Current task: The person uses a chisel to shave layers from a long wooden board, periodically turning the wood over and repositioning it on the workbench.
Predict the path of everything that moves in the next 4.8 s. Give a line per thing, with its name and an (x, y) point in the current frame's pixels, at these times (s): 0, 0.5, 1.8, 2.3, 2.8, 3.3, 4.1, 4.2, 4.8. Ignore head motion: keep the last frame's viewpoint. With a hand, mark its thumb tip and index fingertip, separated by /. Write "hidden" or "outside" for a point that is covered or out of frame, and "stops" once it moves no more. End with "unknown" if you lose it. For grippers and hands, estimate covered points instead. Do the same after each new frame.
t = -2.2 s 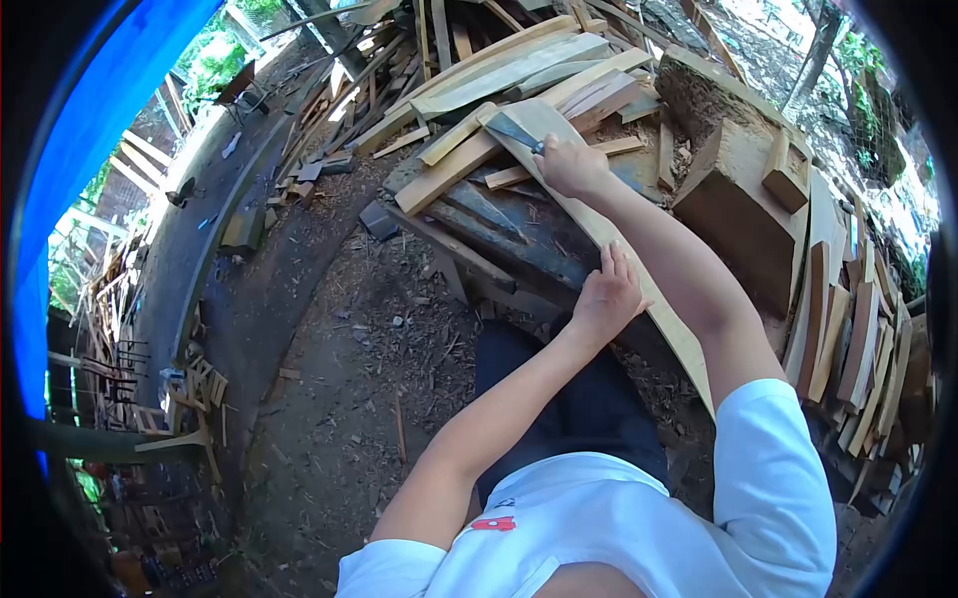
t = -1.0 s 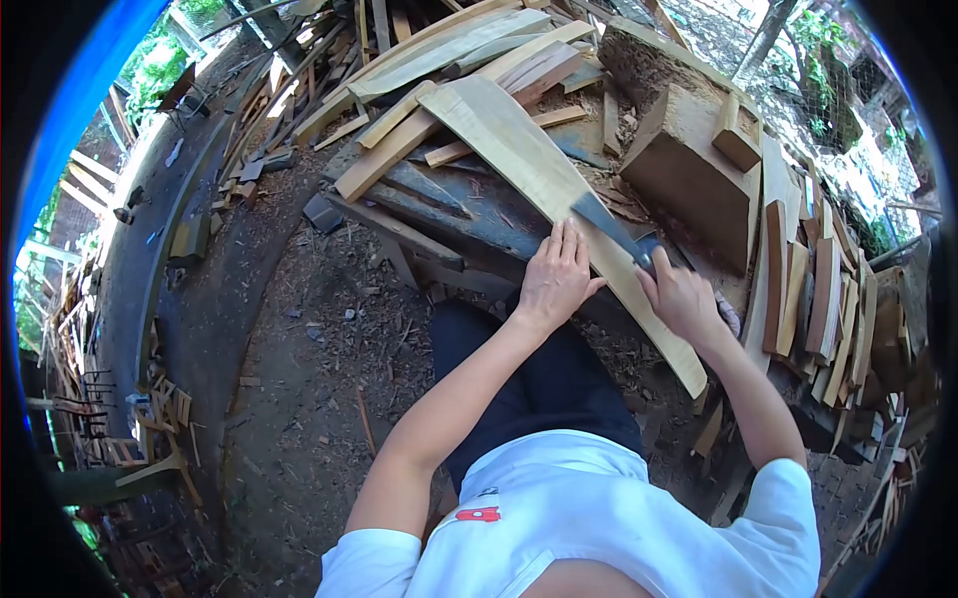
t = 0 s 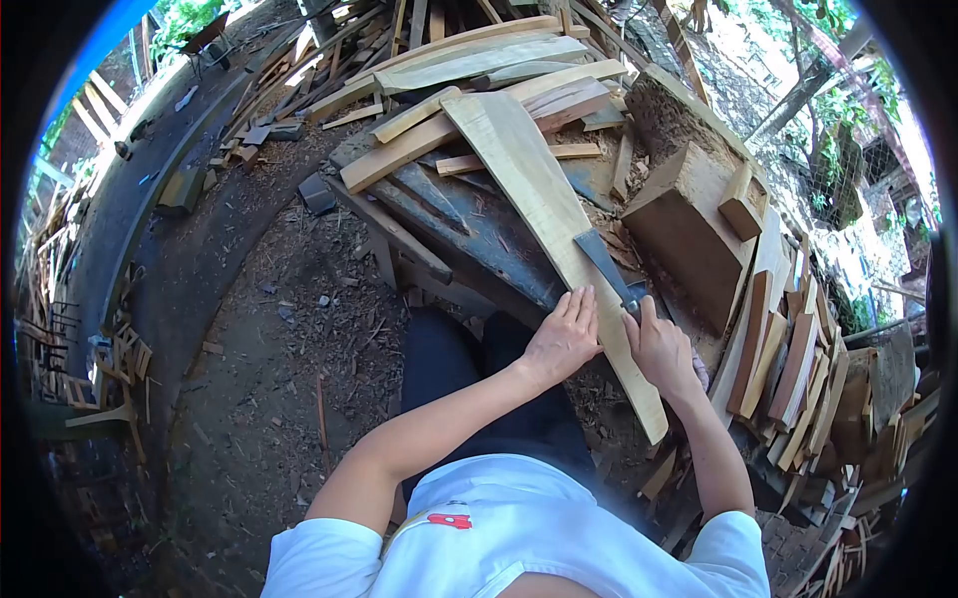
wide-bladed chisel: (627, 300) (554, 157) (535, 180) (549, 203) (491, 133) (620, 324) (606, 293) (604, 288) (545, 196)
left hand: (596, 347)/(592, 299) (596, 345)/(591, 298) (582, 315)/(570, 265) (583, 316)/(571, 266) (580, 313)/(572, 265) (596, 364)/(599, 319) (594, 344)/(590, 307) stops
right hand: (625, 316)/(644, 311) (552, 169)/(573, 170) (534, 192)/(559, 189) (549, 217)/(571, 213) (493, 141)/(516, 142) (617, 339)/(638, 327) (605, 310)/(628, 304) (606, 306)/(627, 298) (543, 209)/(567, 205)

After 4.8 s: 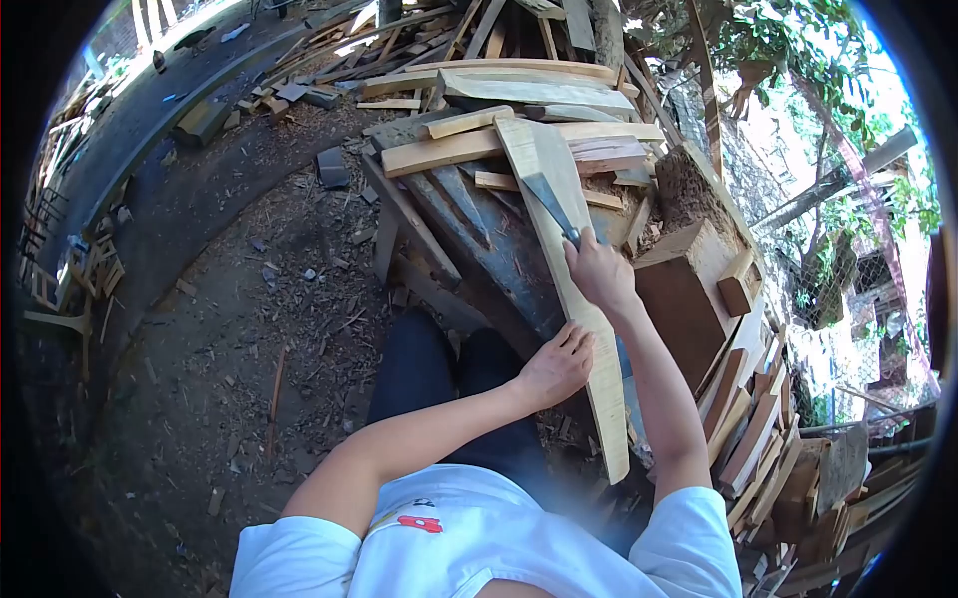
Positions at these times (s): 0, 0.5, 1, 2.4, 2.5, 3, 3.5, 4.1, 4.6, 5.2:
wide-bladed chisel: (570, 233) (568, 209) (600, 311) (605, 311) (601, 287) (623, 404) (608, 280) (616, 327) (622, 379) (621, 372)
left hand: (582, 375)/(587, 345) (578, 368)/(586, 343) (578, 376)/(585, 347) (541, 359)/(559, 328) (550, 359)/(570, 326) (560, 353)/(578, 322) (557, 349)/(571, 325) (557, 328)/(569, 306) (561, 340)/(574, 311) (561, 338)/(573, 309)
right hand: (566, 244)/(587, 246) (564, 220)/(585, 224) (596, 327)/(616, 321) (601, 325)/(620, 321) (596, 305)/(616, 301) (618, 418)/(635, 414) (603, 293)/(622, 294) (613, 343)/(630, 345) (616, 390)/(633, 391) (617, 383)/(632, 383)

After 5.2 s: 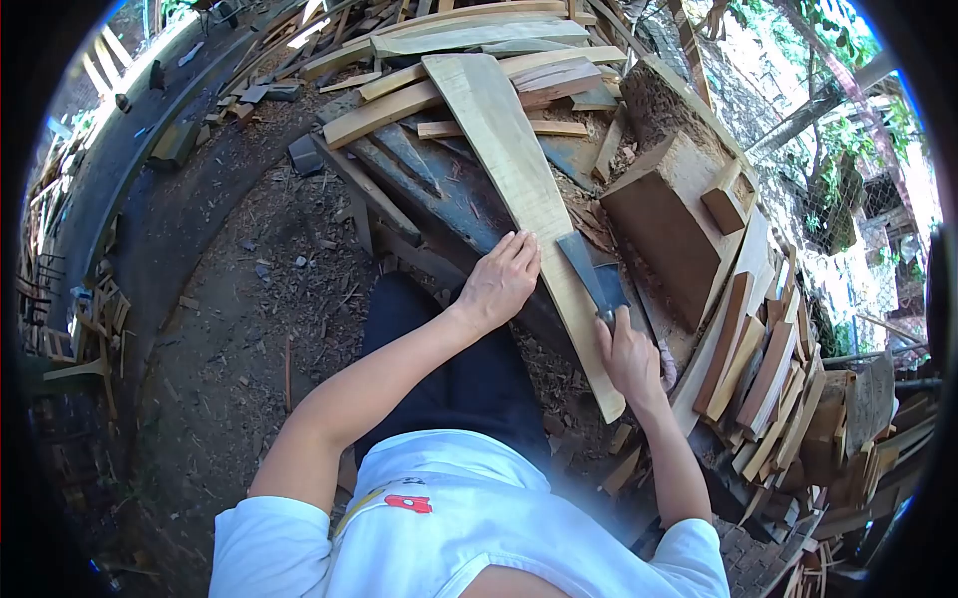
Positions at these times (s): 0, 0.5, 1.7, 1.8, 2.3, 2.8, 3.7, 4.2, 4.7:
wide-bladed chisel: (603, 308) (588, 249) (568, 196) (556, 170) (589, 250) (600, 281) (568, 195) (599, 271) (594, 273)
right hand: (600, 320)/(619, 320) (587, 261)/(605, 265) (566, 203)/(582, 209) (555, 177)/(571, 186) (586, 261)/(604, 267) (598, 293)/(617, 294) (567, 204)/(584, 210) (598, 288)/(617, 291) (591, 286)/(607, 289)

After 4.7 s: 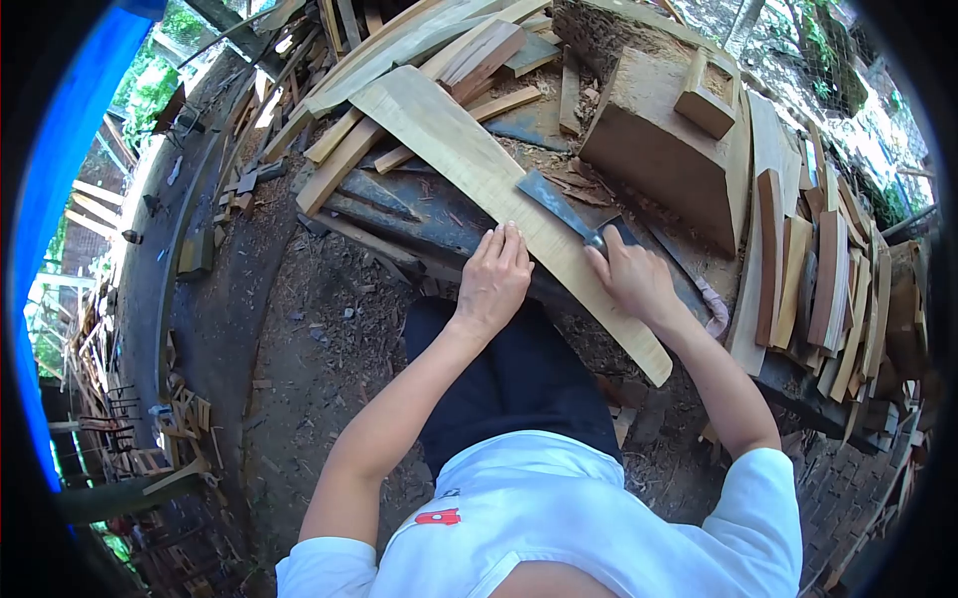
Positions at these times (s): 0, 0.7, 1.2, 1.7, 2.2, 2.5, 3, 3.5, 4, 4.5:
long tapered pale wooden board: (515, 196) (510, 193) (504, 188) (506, 191) (501, 186) (500, 184) (502, 185) (507, 203) (402, 135) (458, 140)
wide-bladed chisel: (591, 238) (578, 223) (526, 160) (483, 121) (587, 246) (465, 133) (670, 332) (759, 346) (785, 343) (706, 314)
left hand: (527, 264)/(517, 231) (523, 258)/(513, 228) (521, 259)/(510, 227) (520, 260)/(510, 228) (520, 262)/(510, 228) (518, 261)/(508, 228) (505, 245)/(521, 199) (492, 215)/(543, 182) (426, 61)/(387, 60) (403, 113)/(400, 119)
right hand: (591, 252)/(613, 248) (574, 229)/(596, 230) (526, 169)/(547, 170) (479, 127)/(507, 126) (587, 260)/(616, 253) (466, 146)/(493, 139) (667, 343)/(689, 338) (753, 355)/(752, 358) (788, 351)/(772, 353) (702, 324)/(696, 328)

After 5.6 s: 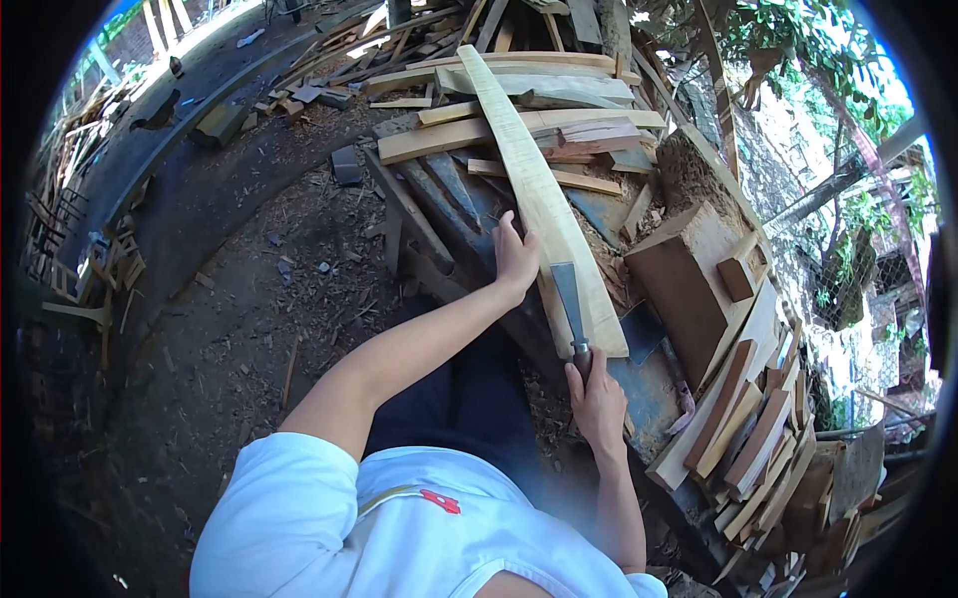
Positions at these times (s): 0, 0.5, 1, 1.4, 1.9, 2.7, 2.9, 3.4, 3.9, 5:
long tapered pale wooden board: (545, 206) (540, 198) (538, 202) (528, 193) (527, 192) (542, 208) (542, 202) stops
wide-bladed chisel: (581, 345) (583, 337) (570, 334) (570, 301) (558, 279) (563, 276) (583, 322) (576, 307) (562, 292) (572, 297)
left hand: (532, 236)/(520, 223) (584, 392)/(602, 329) (569, 391)/(585, 325) (531, 335)/(527, 320) (557, 338)/(544, 354) (553, 297)/(538, 301) stops
right hand: (574, 368)/(591, 351) (583, 362)/(601, 351) (570, 361)/(590, 335) (568, 323)/(586, 307) (557, 302)/(577, 292) (562, 298)/(580, 276) (581, 346)/(598, 318) (575, 332)/(594, 300) (566, 319)/(581, 279) (567, 321)/(587, 282)

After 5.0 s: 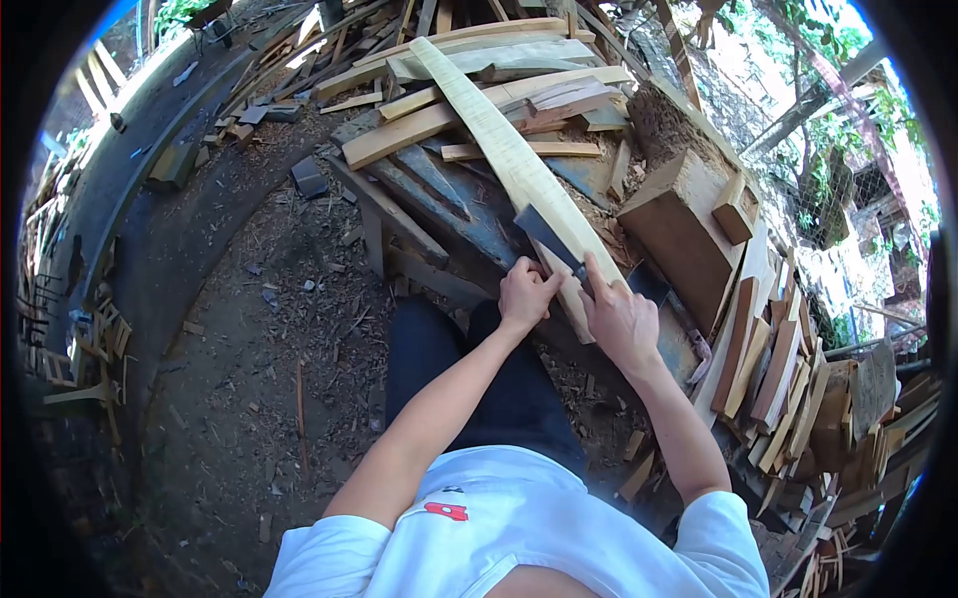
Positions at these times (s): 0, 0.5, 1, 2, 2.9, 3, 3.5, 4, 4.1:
wide-bladed chisel: (579, 271) (585, 276) (550, 222) (588, 273) (591, 276) (570, 249) (557, 240) (559, 245) (570, 255)
right hand: (579, 295)/(592, 252) (588, 302)/(598, 263) (555, 246)/(566, 223) (597, 301)/(611, 278) (598, 300)/(607, 277) (576, 275)/(587, 255) (566, 261)/(578, 242) (568, 269)/(578, 246) (579, 280)/(591, 257)

